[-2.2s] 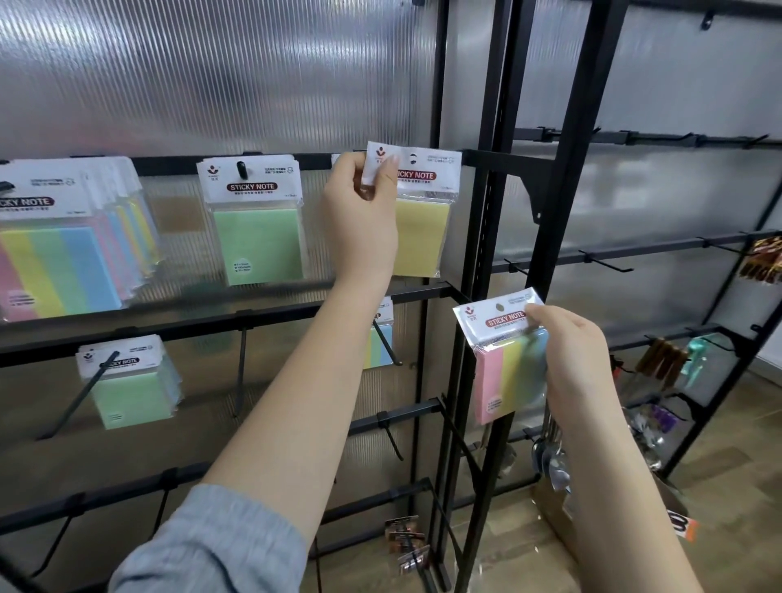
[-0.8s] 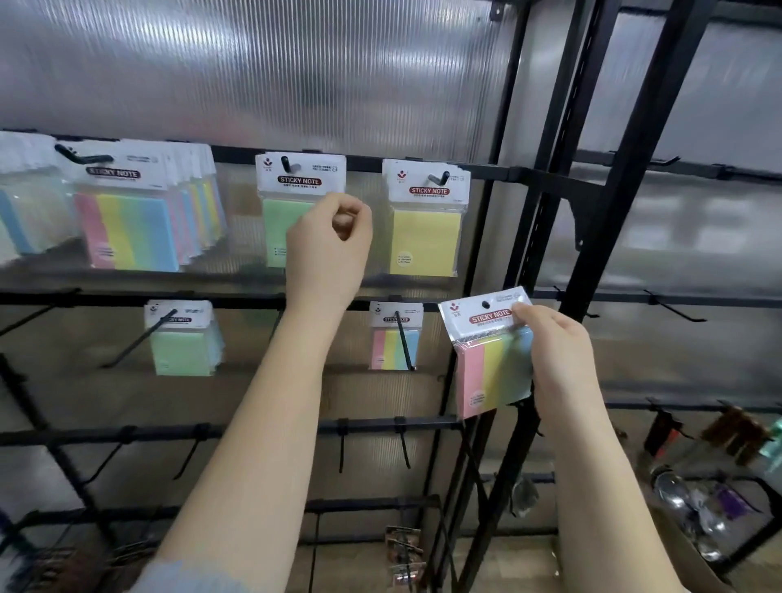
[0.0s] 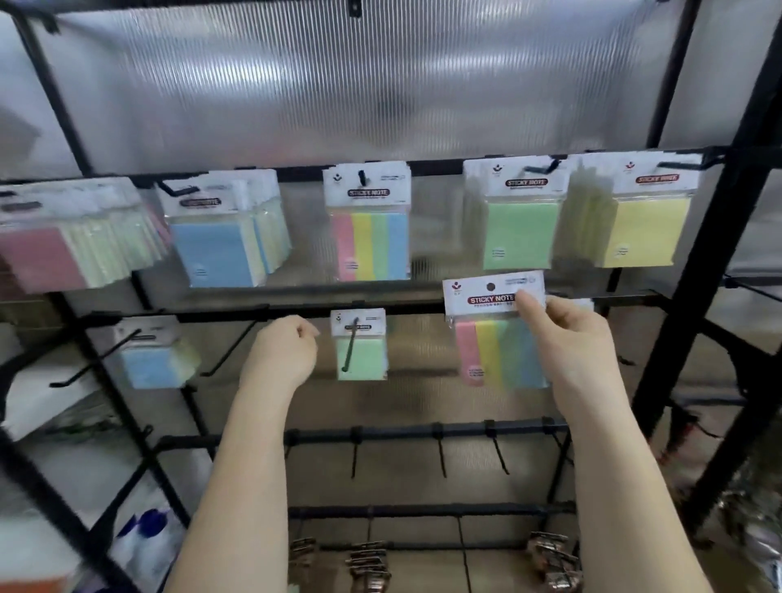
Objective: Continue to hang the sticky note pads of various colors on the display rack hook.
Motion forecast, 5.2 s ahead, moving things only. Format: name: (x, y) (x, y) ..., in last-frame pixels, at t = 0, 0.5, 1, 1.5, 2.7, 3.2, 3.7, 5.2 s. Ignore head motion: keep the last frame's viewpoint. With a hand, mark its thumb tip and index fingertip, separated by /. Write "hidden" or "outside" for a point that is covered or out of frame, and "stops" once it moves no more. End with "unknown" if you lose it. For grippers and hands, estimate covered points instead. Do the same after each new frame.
rainbow striped sticky note pack: (499, 331) (374, 283) (371, 228) (365, 228) stops
green sticky note pack: (360, 345) (360, 345) (360, 345) (360, 345) (358, 346) (351, 379) (343, 403) (245, 363)
blue sticky note pack: hidden hidden hidden hidden hidden (325, 329) (325, 329) (334, 366)
left hand: (298, 328)/(318, 333) (235, 344)/(255, 345) (245, 333)/(262, 333) (268, 333)/(283, 331) (333, 327)/(333, 334) (319, 339)/(326, 354) (313, 358)/(323, 365) (202, 320)/(219, 329)
right hand: (520, 288)/(510, 321) (387, 235)/(379, 270) (375, 171)/(377, 204) (375, 175)/(388, 216) (448, 324)/(445, 331) (436, 346)/(433, 350) (419, 358)/(415, 376) (372, 342)/(360, 360)

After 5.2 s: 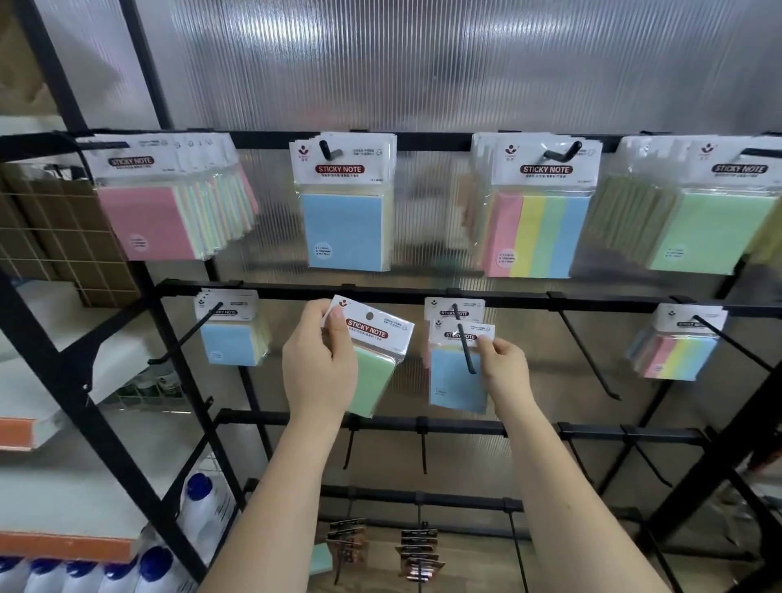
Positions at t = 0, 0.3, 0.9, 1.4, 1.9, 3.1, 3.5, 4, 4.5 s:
green sticky note pack: (365, 356) (354, 353) (319, 379) (341, 391) (237, 401) (170, 399) (207, 388) (380, 370) (688, 347)
blue sticky note pack: (459, 366) (468, 391) (485, 431) (535, 401) (351, 235) (344, 205) (338, 208) stops
left hand: (334, 307)/(343, 317) (321, 301)/(329, 311) (288, 319)/(299, 342) (305, 326)/(319, 347) (178, 335)/(201, 353) (91, 326)/(120, 338) (134, 313)/(164, 326) (342, 293)/(354, 315) (686, 274)/(708, 295)
right hand: (483, 337)/(471, 357) (494, 355)/(484, 373) (522, 368)/(498, 388) (580, 327)/(552, 364) (362, 165)/(357, 199) (355, 153)/(371, 164) (430, 192)/(414, 212) (648, 352)/(614, 363) outside/(763, 402)

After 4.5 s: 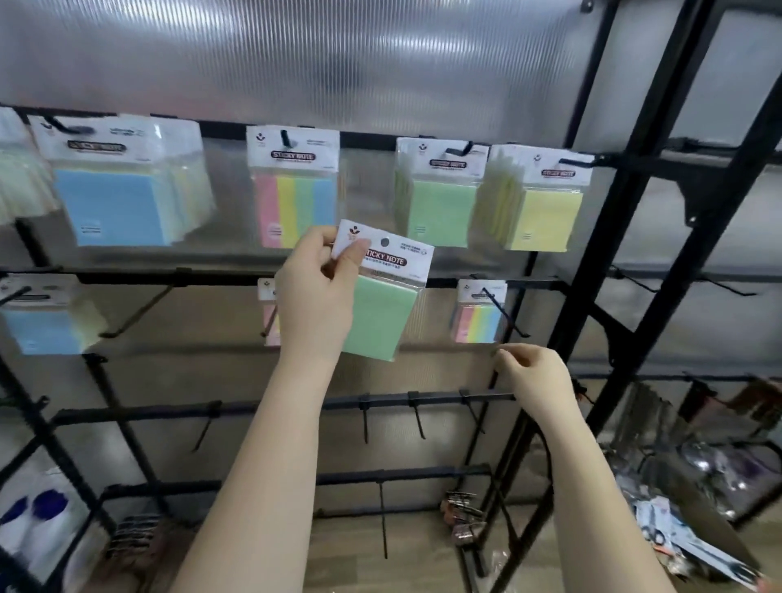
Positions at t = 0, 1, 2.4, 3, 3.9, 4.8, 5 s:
green sticky note pack: (378, 291) (519, 191) (527, 187) stops
rainbow striped sticky note pack: (478, 312) (478, 312) (482, 312) (501, 343) (598, 350) (626, 350) (633, 355)
green sticky note pack: hidden hidden hidden (491, 302) (491, 302) (499, 318) (505, 329)
left hand: (363, 234)/(360, 246) (449, 140)/(454, 159) (393, 266)/(400, 277) (412, 286)/(418, 294) (470, 307)/(462, 306) (483, 299)/(484, 307) (485, 301)/(491, 313)
right hand: (503, 349)/(496, 344) (534, 312)/(522, 311) (504, 299)/(504, 302) (524, 321)/(521, 336) (619, 297)/(610, 321) (654, 302)/(640, 325) (664, 309)/(650, 333)

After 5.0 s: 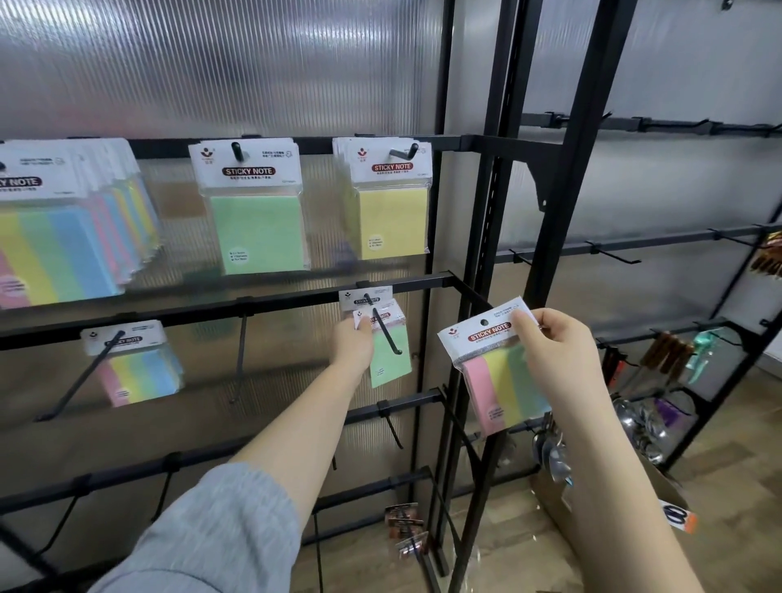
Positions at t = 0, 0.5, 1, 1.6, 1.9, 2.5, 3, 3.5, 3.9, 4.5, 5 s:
rainbow striped sticky note pack: (496, 366) (521, 377) (514, 366) (436, 363) (415, 353) (396, 347) (398, 348) (394, 349) (291, 359) outside outside
green sticky note pack: (385, 345) (396, 396) (358, 400) (270, 364) (246, 258) (253, 218) (260, 211) stops
left hand: (363, 315)/(374, 327) (373, 341)/(379, 371) (322, 339)/(330, 378) (217, 293)/(226, 351) (197, 175)/(186, 243) (212, 143)/(197, 201) (224, 147)/(202, 177) (148, 224)/(158, 235) outside outside outside
right hand: (521, 310)/(512, 338) (546, 320)/(532, 345) (541, 302)/(523, 329) (456, 296)/(444, 329) (436, 282)/(426, 313) (418, 279)/(407, 308) (416, 283)/(411, 314) (407, 286)/(398, 309) (311, 293)/(298, 324) (1, 249)/outside outside

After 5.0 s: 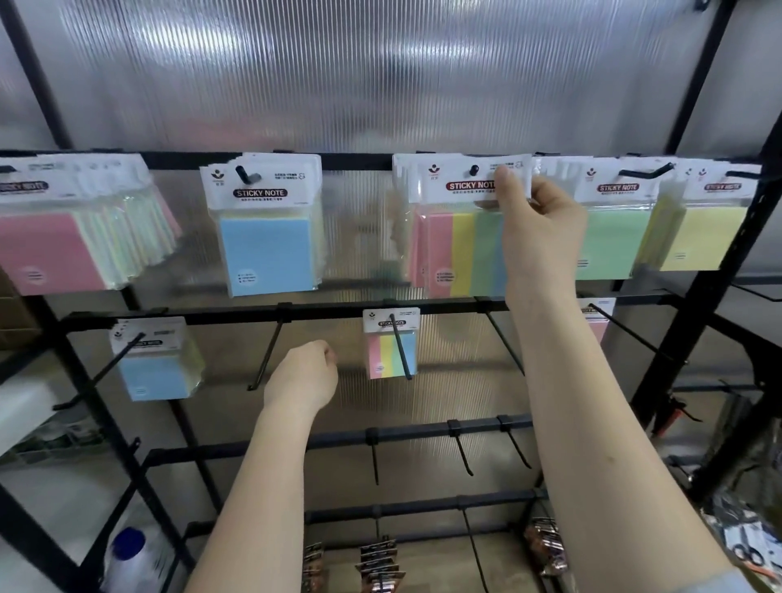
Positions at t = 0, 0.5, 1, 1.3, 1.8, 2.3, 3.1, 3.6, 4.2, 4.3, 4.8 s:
rainbow striped sticky note pack: (391, 344) (391, 344) (391, 344) (393, 341) (404, 346) (401, 371) (367, 401) (337, 396) (305, 387) (299, 387) (295, 389)
yellow sticky note pack: hidden hidden hidden hidden hidden (400, 328) (400, 328) (392, 343) (395, 365) (398, 374) (423, 427)
left hand: (323, 350)/(333, 352) (328, 343)/(337, 345) (353, 339)/(350, 341) (371, 327)/(372, 335) (383, 331)/(385, 346) (379, 344)/(383, 369) (350, 353)/(343, 389) (314, 348)/(306, 387) (268, 337)/(271, 376) (260, 337)/(265, 376) (253, 339)/(252, 377)
right hand: (501, 167)/(496, 201) (481, 170)/(480, 196) (525, 203)/(516, 206) (526, 293)/(506, 299) (502, 335)/(489, 343) (486, 350)/(478, 369) (415, 331)/(416, 328) (404, 325)/(411, 337) (413, 334)/(409, 357) (417, 339)/(411, 362) (437, 361)/(428, 388)

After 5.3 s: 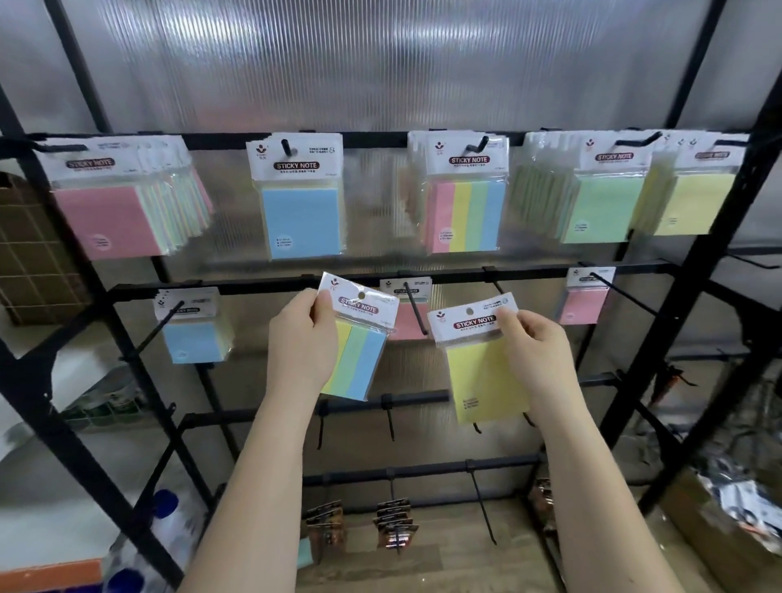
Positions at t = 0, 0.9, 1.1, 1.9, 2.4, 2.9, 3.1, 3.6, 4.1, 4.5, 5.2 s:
rainbow striped sticky note pack: (354, 337) (485, 193) (483, 196) (469, 194) stops
yellow sticky note pack: (485, 359) (652, 351) (656, 351) (659, 359) (672, 359) (677, 380) (715, 377) outside outside outside outside
left hand: (319, 287)/(324, 322) (464, 143)/(459, 186) (458, 148)/(455, 189) (453, 151)/(438, 174) (434, 250)/(433, 257) (460, 303)/(466, 309) (482, 300)/(487, 305) (559, 289)/(562, 295) (589, 296)/(590, 299) (578, 291)/(580, 295) (555, 277)/(557, 280)
right hand: (503, 310)/(495, 341) (621, 298)/(606, 327) (618, 297)/(601, 326) (608, 300)/(584, 324) (622, 302)/(594, 329) (680, 335)/(642, 358) (717, 334)/(677, 357) outside outside outside/(771, 171) (733, 149)/(756, 170)

